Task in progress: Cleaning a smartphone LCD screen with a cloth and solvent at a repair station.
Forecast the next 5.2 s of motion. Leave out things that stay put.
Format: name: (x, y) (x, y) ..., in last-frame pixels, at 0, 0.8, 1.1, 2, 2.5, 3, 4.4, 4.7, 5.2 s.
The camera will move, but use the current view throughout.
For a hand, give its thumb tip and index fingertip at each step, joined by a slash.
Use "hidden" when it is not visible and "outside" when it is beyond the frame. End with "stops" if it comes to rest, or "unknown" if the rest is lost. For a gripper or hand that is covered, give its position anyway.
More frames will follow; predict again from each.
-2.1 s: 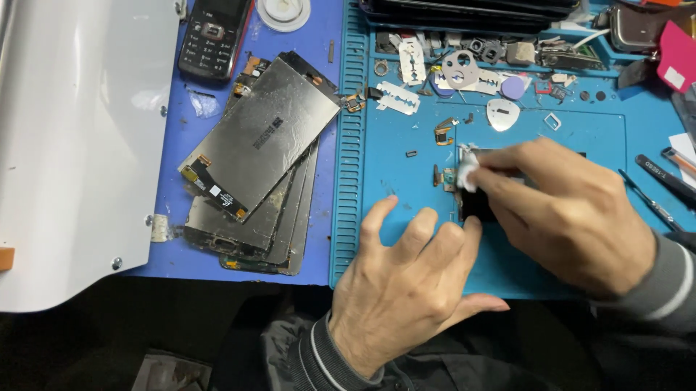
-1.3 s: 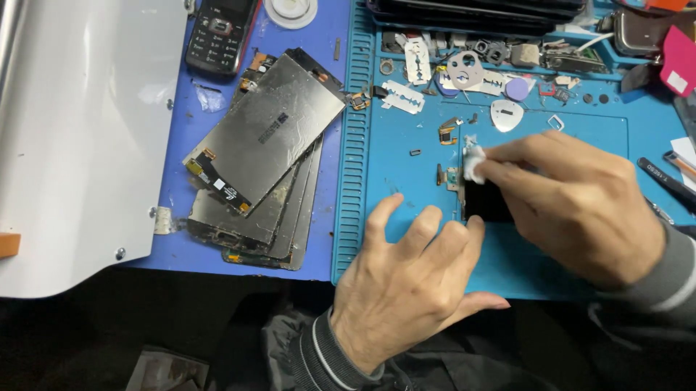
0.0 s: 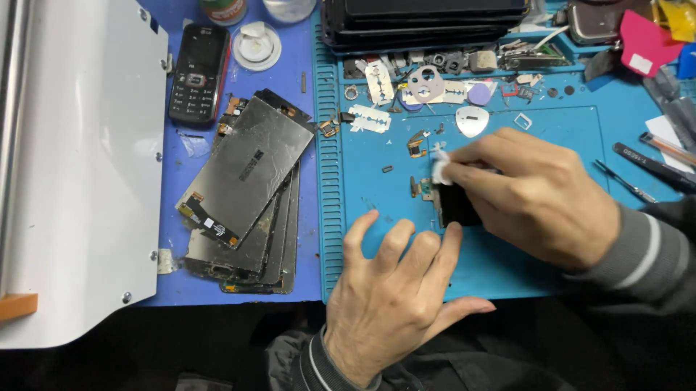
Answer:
white cleaning cloth: (442, 167) (439, 162) (438, 163) (466, 158) (454, 158) (439, 163) (493, 270) (551, 221) (452, 233)
left hand: (499, 306)/(457, 228) (498, 305)/(459, 227) (498, 304)/(457, 227) (496, 302)/(455, 225) (494, 302)/(454, 224) (498, 304)/(455, 224) (486, 305)/(450, 286) (463, 264)/(436, 229) (464, 265)/(431, 210)
right hand: (467, 178)/(450, 174) (462, 169)/(446, 171) (462, 174)/(446, 172) (483, 166)/(467, 161) (478, 164)/(457, 156) (467, 176)/(449, 168) (538, 284)/(497, 269) (586, 236)/(552, 221) (482, 246)/(452, 241)

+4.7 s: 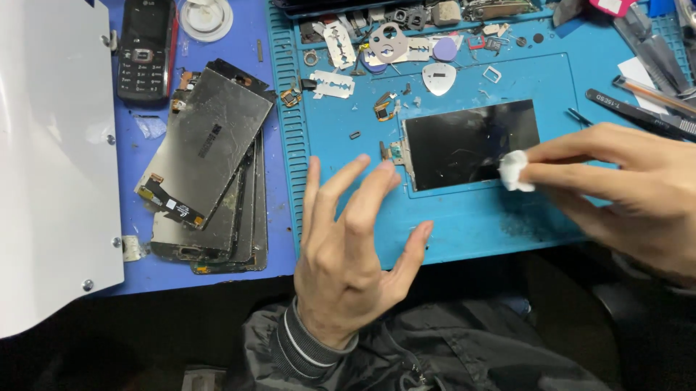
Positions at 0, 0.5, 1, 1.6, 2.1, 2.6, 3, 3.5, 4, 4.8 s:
white cleaning cloth: (515, 171) (415, 190) (439, 165) (462, 174) (626, 166) (611, 196) (513, 220) (460, 251) (474, 256) (222, 204)
left hand: (427, 220)/(392, 184) (432, 223)/(388, 166) (437, 229)/(388, 168) (450, 243)/(397, 174) (458, 241)/(397, 176) (433, 225)/(413, 200) (463, 275)/(453, 204) (433, 266)/(422, 258) (458, 349)/(481, 312) (211, 224)/(208, 211)
right hand: (550, 182)/(516, 170) (444, 200)/(416, 198) (473, 168)/(442, 169) (495, 179)/(461, 177) (632, 176)/(626, 165) (623, 207)/(611, 186) (537, 225)/(519, 209) (475, 254)/(461, 226) (476, 231)/(470, 216) (217, 118)/outside

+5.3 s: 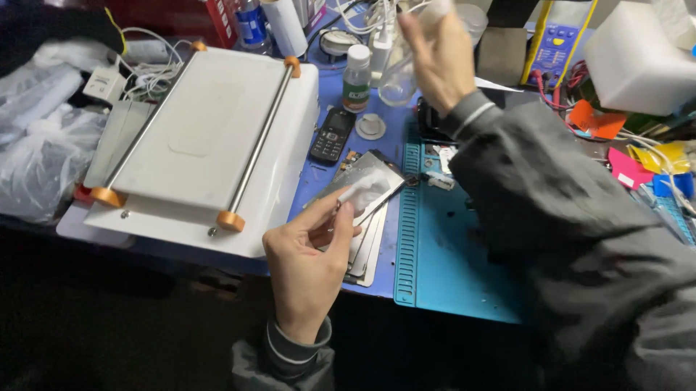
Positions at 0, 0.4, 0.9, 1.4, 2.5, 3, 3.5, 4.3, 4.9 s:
white cleaning cloth: (365, 191) (354, 193) (366, 207) (383, 205) (623, 265) (565, 253) (535, 236) (511, 258) (498, 240)
clear plastic spray bottle: (413, 56) (453, 256) (473, 181) (401, 70) (420, 109) stops
left hand: (350, 209)/(351, 187) (350, 210)/(353, 215) (360, 222)/(356, 231) (369, 220)/(364, 223) (512, 294)/(500, 248) (521, 322)/(488, 227) (527, 331)/(486, 231) (532, 329)/(488, 233) (519, 311)/(482, 219)
right hand: (404, 19)/(417, 10) (441, 246)/(407, 212) (466, 145)/(430, 132) (409, 38)/(410, 12) (627, 272)/(614, 258) (591, 271)/(559, 250) (549, 263)/(522, 243) (537, 281)/(505, 255) (525, 266)/(496, 243)

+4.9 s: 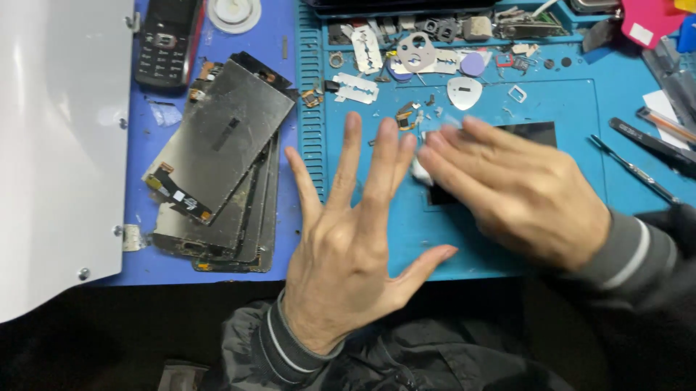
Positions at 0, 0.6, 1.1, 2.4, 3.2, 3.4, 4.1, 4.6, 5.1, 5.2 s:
black smartphone LCD screen with flex cable: (492, 164) (492, 164) (492, 164) (492, 164) (492, 164) (492, 164) (492, 164) (506, 144) (556, 175) (561, 190)
white cleaning cloth: (428, 159) (463, 183) (498, 172) (554, 174) (561, 196) (646, 209) (690, 181) outside outside outside
left hand: (459, 249)/(396, 138) (466, 267)/(407, 136) (472, 275)/(403, 131) (473, 289)/(412, 139) (471, 292)/(409, 142) (476, 292)/(410, 139) (557, 174)/(590, 91) (484, 200)/(495, 98) (550, 228)/(579, 154) (572, 222)/(601, 182)
right hand: (465, 197)/(426, 162) (498, 211)/(460, 166) (526, 213)/(484, 167) (599, 190)/(556, 156) (590, 216)/(564, 183) (676, 231)/(644, 194) outside outside outside outside

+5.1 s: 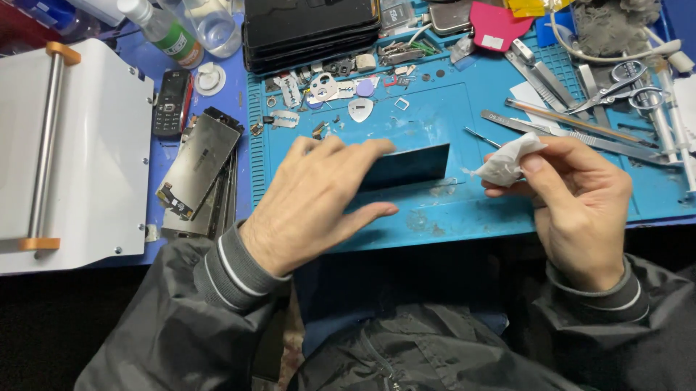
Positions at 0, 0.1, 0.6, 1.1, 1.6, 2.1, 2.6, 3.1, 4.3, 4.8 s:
black smartphone LCD screen with flex cable: (396, 169) (395, 179) (324, 139) (352, 162) (392, 179) (403, 148) (374, 124) (303, 172) (321, 192) (326, 187)
white cleaning cloth: (509, 161) (508, 160) (498, 163) (417, 180) (440, 169) (462, 160) (417, 186) (410, 169) (344, 156) (397, 143)
left hand: (394, 209)/(388, 150) (395, 200)/(402, 167) (292, 142)/(290, 139) (326, 162)/(323, 124) (185, 127)/(307, 103) (287, 173)/(307, 176) (301, 185)/(310, 122) (287, 142)/(270, 130) (306, 153)/(307, 160) (312, 152)/(306, 164)
right hand: (526, 154)/(518, 152) (526, 156)/(519, 151) (514, 160)/(509, 156) (434, 177)/(422, 176) (449, 158)/(435, 152) (473, 157)/(459, 140) (432, 186)/(427, 175) (417, 169)/(405, 167) (345, 164)/(349, 148) (393, 150)/(411, 134)

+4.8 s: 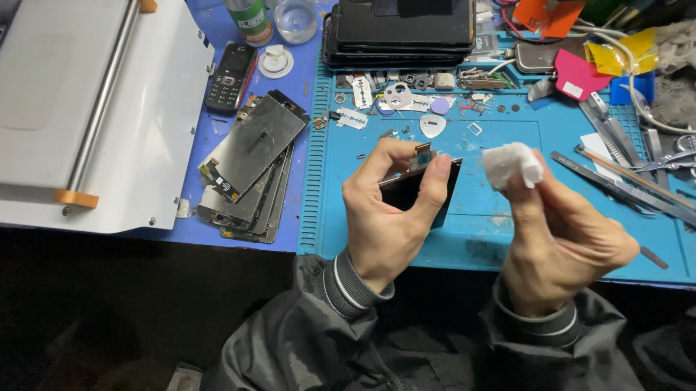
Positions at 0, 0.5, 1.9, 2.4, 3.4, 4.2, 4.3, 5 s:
black smartphone LCD screen with flex cable: (420, 195) (415, 199) (333, 192) (378, 194) (392, 194) (390, 194) (387, 194) (382, 196)
white cleaning cloth: (511, 166) (452, 199) (471, 203) (400, 178) (463, 179) (516, 205) (490, 192) (430, 195)
left hand: (445, 160)/(429, 170) (437, 159)/(425, 168) (256, 168)/(265, 154) (349, 165)/(347, 170) (358, 160)/(356, 172) (351, 157)/(353, 170) (352, 158)/(353, 171) (356, 161)/(356, 170)
right hand: (506, 173)/(528, 160) (462, 199)/(467, 184) (481, 198)/(478, 193) (417, 176)/(411, 170) (464, 178)/(478, 161) (511, 199)/(511, 198) (494, 179)/(498, 178) (434, 189)/(433, 195)

